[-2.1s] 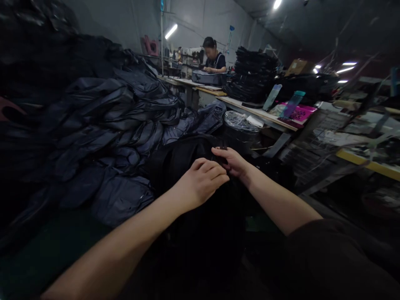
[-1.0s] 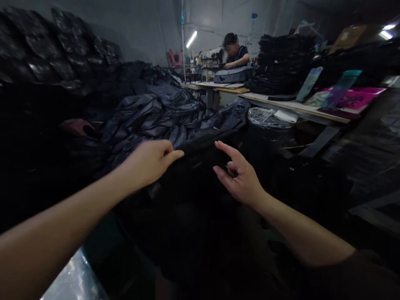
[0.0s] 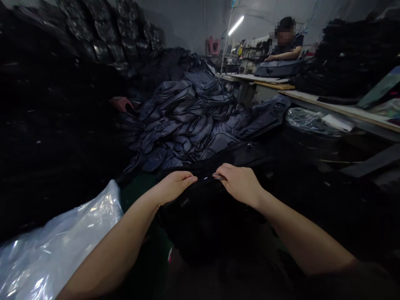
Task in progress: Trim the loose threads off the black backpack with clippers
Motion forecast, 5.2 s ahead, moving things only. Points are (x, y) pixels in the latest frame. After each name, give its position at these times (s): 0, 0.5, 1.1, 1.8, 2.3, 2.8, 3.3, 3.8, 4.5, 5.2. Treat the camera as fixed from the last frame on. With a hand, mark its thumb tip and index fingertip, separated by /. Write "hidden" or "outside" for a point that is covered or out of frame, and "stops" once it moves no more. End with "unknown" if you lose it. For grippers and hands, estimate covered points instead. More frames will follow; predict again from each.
black backpack: (211, 212) (213, 212) (213, 210) (219, 206) (218, 205) (214, 206) (215, 206) (214, 206) (214, 208) (215, 210)
small thread clippers: (218, 177) (216, 174) (217, 175) hidden hidden (237, 185) (237, 183) (224, 190) (236, 184) (210, 181)
small white barcode label: hidden hidden hidden hidden hidden (212, 190) (210, 182) (195, 188) (199, 189) (199, 193)
left hand: (199, 178)/(195, 188) (196, 178)/(194, 181) (198, 179)/(191, 188) (197, 181)/(193, 188) (195, 176)/(192, 186) (193, 183)/(195, 184) (197, 189)/(195, 187) (192, 185)/(195, 186) (201, 188)/(197, 190) (197, 193)/(196, 194)
right hand: (217, 175)/(219, 178) (213, 173)/(215, 173) (214, 174)/(215, 174) outside outside (220, 186)/(217, 192) (222, 184)/(215, 183) (208, 194)/(200, 187) (220, 183)/(214, 176) (207, 190)/(203, 192)

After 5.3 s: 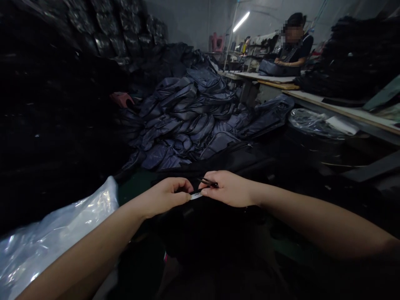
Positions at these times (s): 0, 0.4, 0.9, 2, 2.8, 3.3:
right hand: (205, 193)/(201, 193) (206, 197)/(202, 196) (211, 202)/(203, 198) (203, 200)/(202, 197) (208, 202)/(202, 199) (212, 203)/(203, 199)

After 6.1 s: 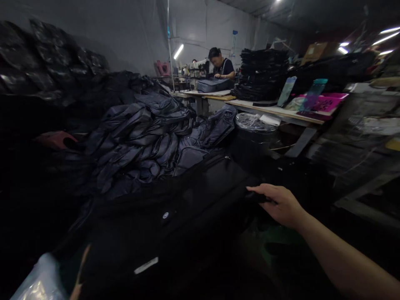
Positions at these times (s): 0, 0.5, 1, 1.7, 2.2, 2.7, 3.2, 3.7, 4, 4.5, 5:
black backpack: (169, 229) (151, 235) (152, 251) (153, 252) (154, 253) (159, 257) (157, 264) (151, 265) stops
small thread clippers: (266, 198) (228, 276) (213, 296) outside outside (217, 299) (220, 245) (206, 242) (204, 243) (201, 246) (220, 230)
right hand: (260, 200)/(247, 191) (228, 289)/(232, 272) outside/(217, 287) outside/(219, 294) outside outside/(214, 296) (218, 254)/(216, 240) (208, 246)/(209, 245) (208, 246)/(209, 248) (206, 249)/(207, 250) (210, 240)/(210, 220)

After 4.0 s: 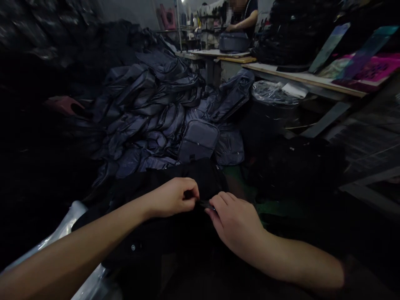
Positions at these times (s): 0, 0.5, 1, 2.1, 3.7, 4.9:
black backpack: (157, 218) (156, 219) (157, 219) (158, 213) (147, 200) (218, 178)
small thread clippers: (208, 206) (206, 208) (226, 196) (224, 220) (239, 204) (265, 130)
left hand: (194, 201)/(198, 202) (195, 202)/(198, 203) (194, 200)/(196, 201) (203, 222)/(202, 221) (92, 159)/(89, 161) (183, 145)/(179, 139)
right hand: (212, 209)/(213, 211) (210, 211)/(211, 212) (215, 204)/(216, 187) (221, 218)/(214, 214) (231, 211)/(229, 206) (248, 134)/(246, 136)

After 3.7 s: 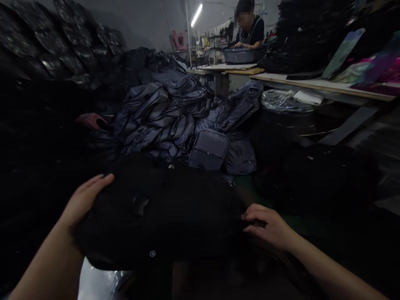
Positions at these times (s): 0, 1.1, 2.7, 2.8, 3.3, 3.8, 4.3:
black backpack: (162, 215) (232, 195) (227, 194) (227, 200) (201, 220) (184, 184) (177, 189)
small thread clippers: (255, 223) (280, 146) (323, 163) (340, 158) (292, 162) (230, 210) (220, 210)
left hand: (116, 175)/(113, 176) (197, 161)/(193, 155) (180, 104)/(172, 109) (176, 114)/(167, 114) (163, 156)/(158, 135) (166, 194)/(162, 184) (162, 222)/(165, 215)
right hand: (246, 229)/(244, 224) (262, 150)/(260, 151) (291, 166)/(287, 167) (307, 158)/(302, 167) (266, 164)/(260, 164) (218, 213)/(217, 206) (210, 216)/(214, 215)

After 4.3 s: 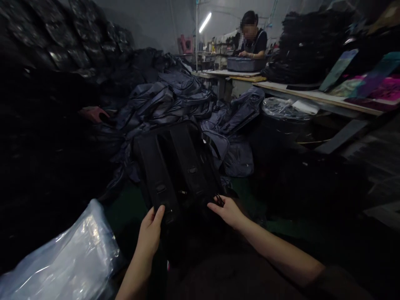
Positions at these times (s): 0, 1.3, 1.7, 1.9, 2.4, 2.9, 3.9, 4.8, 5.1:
black backpack: (180, 179) (183, 187) (183, 186) (183, 188) (181, 188) (178, 187) stops
small thread clippers: (219, 201) (230, 206) (228, 208) (227, 209) (216, 211) (193, 227) (196, 204) (193, 211) (194, 211)
left hand: (165, 208)/(167, 203) (175, 219)/(177, 212) (176, 218)/(178, 212) (177, 223)/(182, 215) (182, 233)/(186, 221) (183, 233)/(187, 226) (172, 230)/(174, 226) (176, 231)/(170, 228) (179, 227)/(172, 220)
right hand: (209, 206)/(213, 205) (220, 213)/(218, 206) (218, 214)/(215, 207) (217, 215)/(214, 207) (210, 214)/(208, 204) (188, 229)/(190, 230) (186, 210)/(194, 214) (184, 214)/(185, 216) (184, 213)/(184, 213)

